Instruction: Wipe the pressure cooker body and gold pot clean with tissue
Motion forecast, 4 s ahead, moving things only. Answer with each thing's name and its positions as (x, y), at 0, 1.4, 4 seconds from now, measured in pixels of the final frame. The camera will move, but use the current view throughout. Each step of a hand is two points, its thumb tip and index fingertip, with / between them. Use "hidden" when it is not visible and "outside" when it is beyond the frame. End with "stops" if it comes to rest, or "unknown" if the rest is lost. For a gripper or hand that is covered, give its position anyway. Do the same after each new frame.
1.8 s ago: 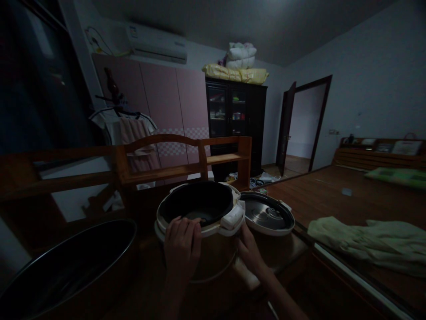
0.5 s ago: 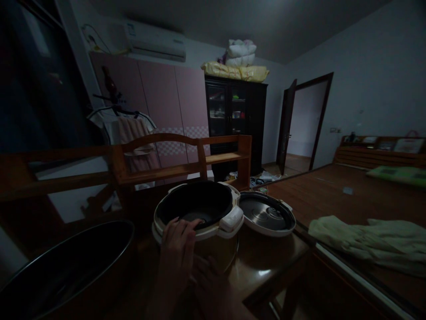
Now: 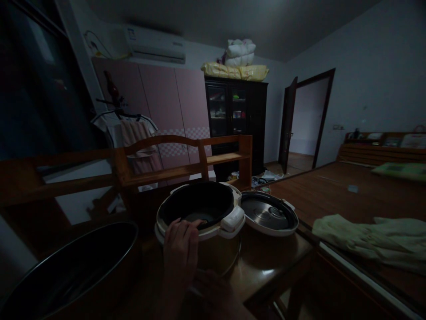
right hand: (203, 299)/(187, 288) (239, 262)/(240, 241) unknown

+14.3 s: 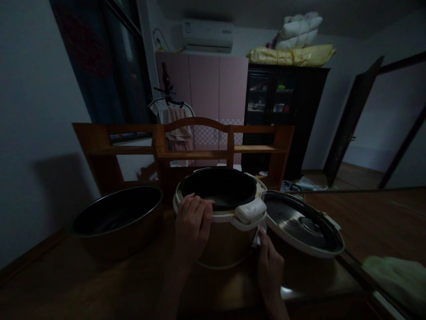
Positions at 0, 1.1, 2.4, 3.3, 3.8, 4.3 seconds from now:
white tissue: (260, 234) (259, 235) (263, 226) (262, 224) (223, 241) (194, 262)
left hand: (209, 209)/(216, 204) (209, 209)/(216, 204) (208, 209)/(215, 207) (209, 208)/(215, 207) (198, 206)/(217, 197) (203, 207)/(218, 202)
right hand: (265, 238)/(258, 227) (262, 239)/(259, 226) (258, 239)/(260, 219) (253, 243)/(259, 217) (215, 278)/(217, 243) (194, 283)/(185, 262)

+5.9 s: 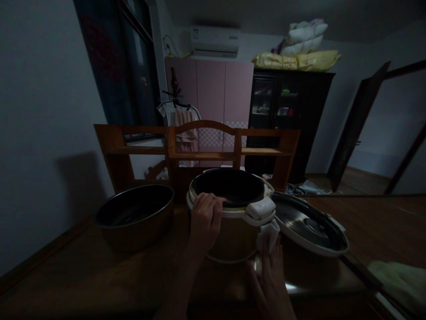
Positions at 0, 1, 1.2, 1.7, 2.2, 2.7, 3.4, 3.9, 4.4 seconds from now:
white tissue: (268, 236) (261, 230) (234, 240) (218, 241) (246, 236) (218, 240) (260, 241) (257, 248) (234, 264)
right hand: (251, 263)/(263, 237) (244, 260)/(255, 235) (226, 273)/(231, 243) (217, 269)/(214, 241) (232, 264)/(244, 236) (217, 268)/(214, 240) (246, 267)/(255, 241) (235, 275)/(254, 247) (205, 299)/(228, 267)

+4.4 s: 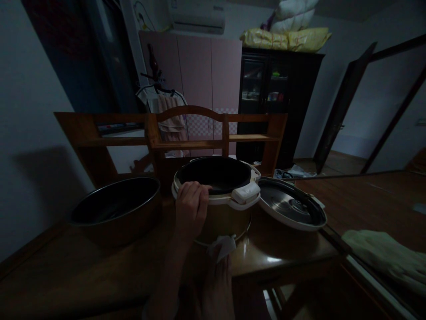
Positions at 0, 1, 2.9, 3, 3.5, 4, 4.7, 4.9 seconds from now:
white tissue: (223, 247) (244, 230) hidden (255, 212) (255, 212) (259, 201) stops
right hand: (196, 281)/(217, 251) (225, 258)/(239, 233) unknown

